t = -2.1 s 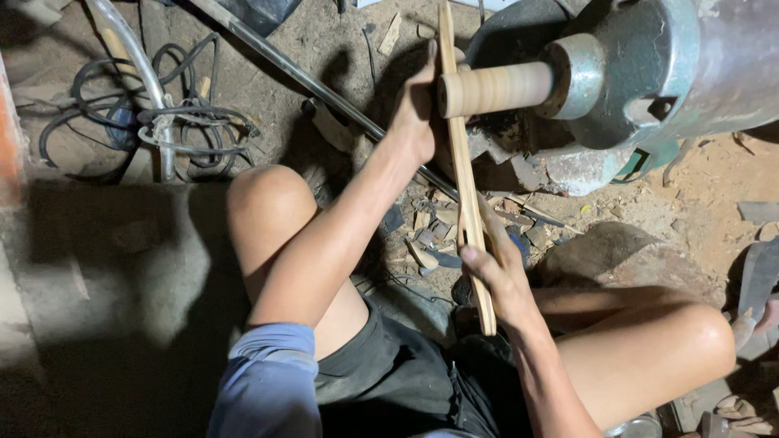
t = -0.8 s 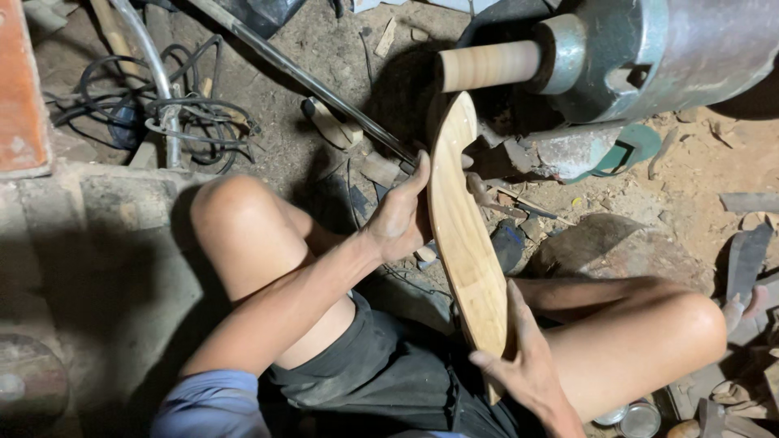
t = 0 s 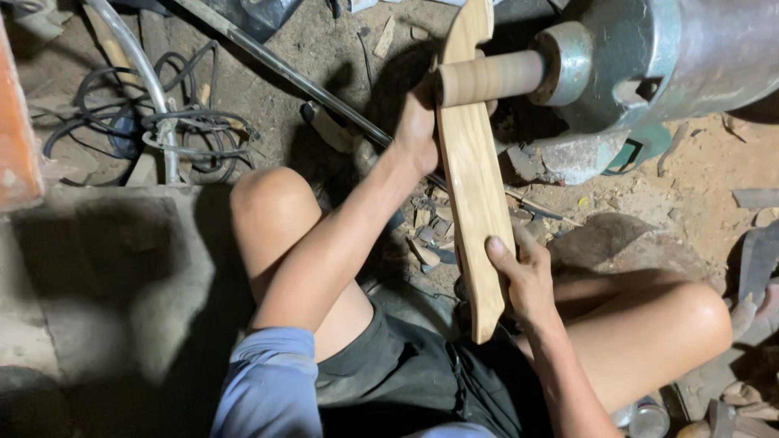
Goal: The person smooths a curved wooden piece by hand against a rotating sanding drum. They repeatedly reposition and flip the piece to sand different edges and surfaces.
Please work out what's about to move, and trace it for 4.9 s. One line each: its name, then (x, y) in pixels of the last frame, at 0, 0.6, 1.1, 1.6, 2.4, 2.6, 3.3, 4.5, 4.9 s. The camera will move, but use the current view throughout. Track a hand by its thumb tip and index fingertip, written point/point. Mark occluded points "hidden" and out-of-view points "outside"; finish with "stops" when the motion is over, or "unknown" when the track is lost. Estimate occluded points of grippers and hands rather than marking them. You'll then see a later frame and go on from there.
curved wooden knife sheath: (473, 176) (486, 252) (481, 267) (474, 208) (455, 154) (449, 195) (371, 167) (371, 174) (370, 167)
left hand: (440, 65)/(480, 77) (450, 163)/(487, 160) (443, 182)/(482, 180) (454, 109)/(483, 118) (436, 97)/(449, 104) (423, 152)/(419, 136) (301, 189)/(361, 150) (290, 133)/(363, 113) (300, 127)/(364, 110)
right hand: (492, 245)/(488, 225) (514, 329)/(512, 293) (511, 348)/(499, 311) (496, 269)/(474, 257) (471, 183)/(448, 206) (469, 236)/(436, 243) (480, 280)/(471, 249) (447, 276)/(427, 250) (446, 266)/(425, 242)

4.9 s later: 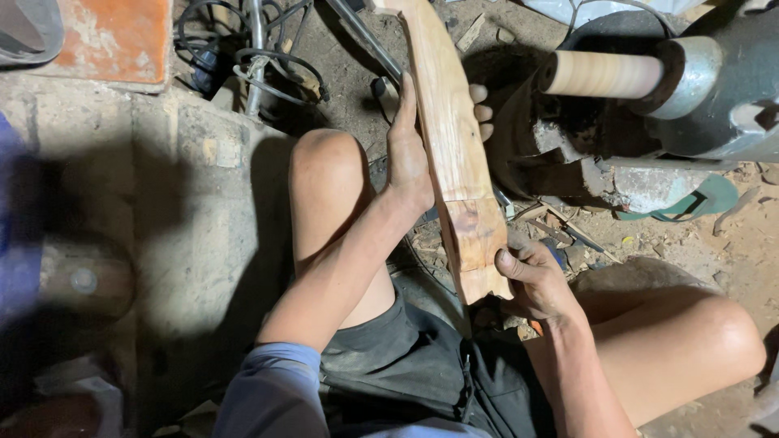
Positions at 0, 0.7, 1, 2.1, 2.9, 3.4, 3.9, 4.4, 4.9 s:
curved wooden knife sheath: (453, 136) (505, 141) (530, 134) (526, 196) (554, 146) (540, 229) (555, 146) (534, 210) (508, 255)
left hand: (403, 78)/(467, 77) (465, 62)/(497, 69) (493, 51)/(531, 61) (483, 107)/(531, 111) (502, 51)/(529, 52) (484, 141)/(510, 154) (502, 44)/(536, 40) (490, 127)/(508, 137) (501, 162)/(491, 150)
right hand: (503, 252)/(478, 228) (507, 232)/(501, 193) (519, 188)/(526, 141) (516, 275)/(517, 223) (549, 203)/(538, 165) (544, 310)/(519, 262) (553, 195)/(540, 160) (529, 294)/(522, 238) (500, 331)/(506, 275)

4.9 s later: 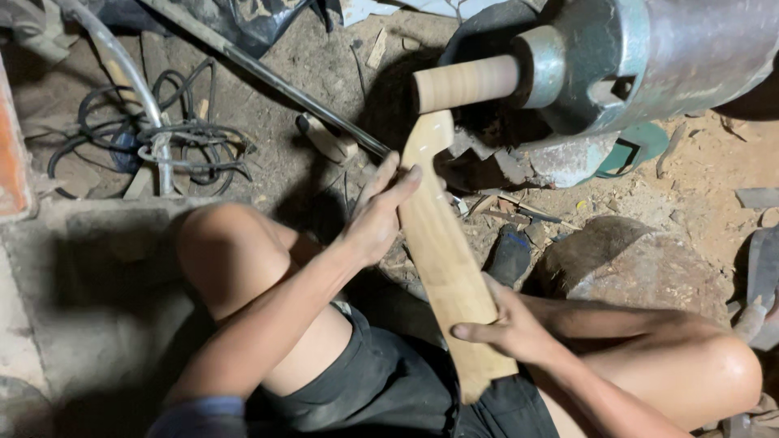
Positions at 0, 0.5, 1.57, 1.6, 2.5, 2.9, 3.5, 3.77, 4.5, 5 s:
curved wooden knife sheath: (446, 258) (448, 258) (464, 243) (464, 244) (465, 264) (473, 259) (470, 232) (470, 229) (475, 270) (470, 259)
left hand: (411, 173)/(404, 161) (421, 136)/(439, 147) (430, 112)/(445, 118) (429, 111)/(445, 117) (441, 143)/(462, 134) (443, 131)/(466, 125) (443, 103)/(467, 112) (439, 95)/(468, 107) (445, 157)/(467, 155) (424, 119)/(436, 118)
right hand: (457, 333)/(457, 274) (441, 285)/(448, 216) (455, 250)/(456, 197) (455, 248)/(455, 194) (459, 299)/(468, 230) (458, 266)/(486, 215) (452, 221)/(481, 179) (454, 219)/(483, 177) (465, 291)/(484, 233) (476, 232)/(435, 222)

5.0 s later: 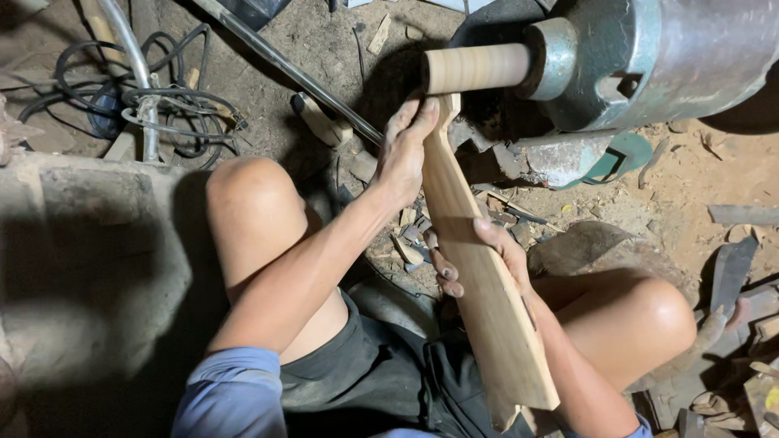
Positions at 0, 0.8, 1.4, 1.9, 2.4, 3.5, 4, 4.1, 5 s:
curved wooden knife sheath: (470, 249) (463, 234) (426, 208) (389, 201) (415, 181) (436, 163) (440, 221) (445, 209) (458, 144)
left hand: (433, 103)/(443, 104) (429, 102)/(440, 91) (398, 145)/(394, 126) (441, 224)/(453, 220) (344, 78)/(375, 69) (379, 66)/(430, 62) (386, 129)/(440, 130) (392, 121)/(446, 122) (415, 62)/(454, 53)
right hand: (481, 221)/(438, 210) (483, 222)/(432, 234) (441, 273)/(433, 237) (483, 265)/(514, 220) (422, 238)/(426, 191) (422, 221)/(431, 181) (428, 289)/(434, 244) (431, 276)/(442, 235) (440, 198)/(448, 175)

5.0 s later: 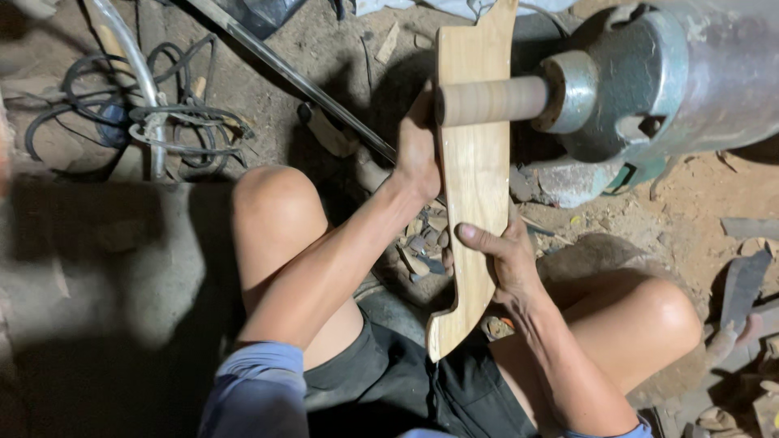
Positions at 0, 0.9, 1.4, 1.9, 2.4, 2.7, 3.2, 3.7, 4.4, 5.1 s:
curved wooden knife sheath: (476, 170) (477, 137) (473, 225) (458, 196) (457, 223) (450, 237) (450, 185) (444, 165) (447, 229) (436, 160)
left hand: (433, 87)/(472, 77) (430, 49)/(473, 43) (429, 135)/(482, 135) (428, 88)/(446, 108) (435, 121)/(452, 126) (431, 145)/(427, 145) (420, 100)/(429, 97) (419, 75)/(420, 74) (426, 142)/(418, 125) (400, 75)/(372, 66)
right hand: (459, 228)/(464, 201) (464, 186)/(462, 170) (468, 274)/(460, 255) (479, 183)/(447, 230) (473, 217)/(457, 269) (486, 255)/(432, 261) (447, 238)/(432, 213) (447, 226)/(433, 182) (443, 296)/(429, 252) (445, 228)/(418, 196)

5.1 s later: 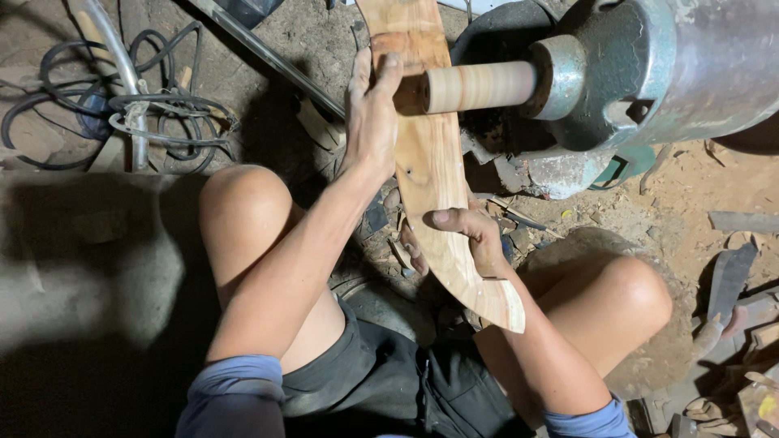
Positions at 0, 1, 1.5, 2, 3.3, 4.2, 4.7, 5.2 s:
curved wooden knife sheath: (430, 148) (450, 196) (449, 186) (449, 174) (475, 194) (465, 205) (482, 203) (453, 203)
left hand: (393, 61)/(364, 52) (398, 99)/(422, 89) (397, 91)/(423, 81) (392, 79)/(420, 70) (426, 115)/(443, 101) (417, 120)/(437, 100) (433, 125)/(447, 102) (391, 130)/(400, 105)
right hand: (439, 218)/(411, 185) (440, 220)/(453, 162) (439, 216)/(456, 151) (442, 196)/(451, 141) (465, 222)/(474, 166) (459, 237)/(464, 183) (472, 233)/(475, 185) (445, 234)/(452, 172)

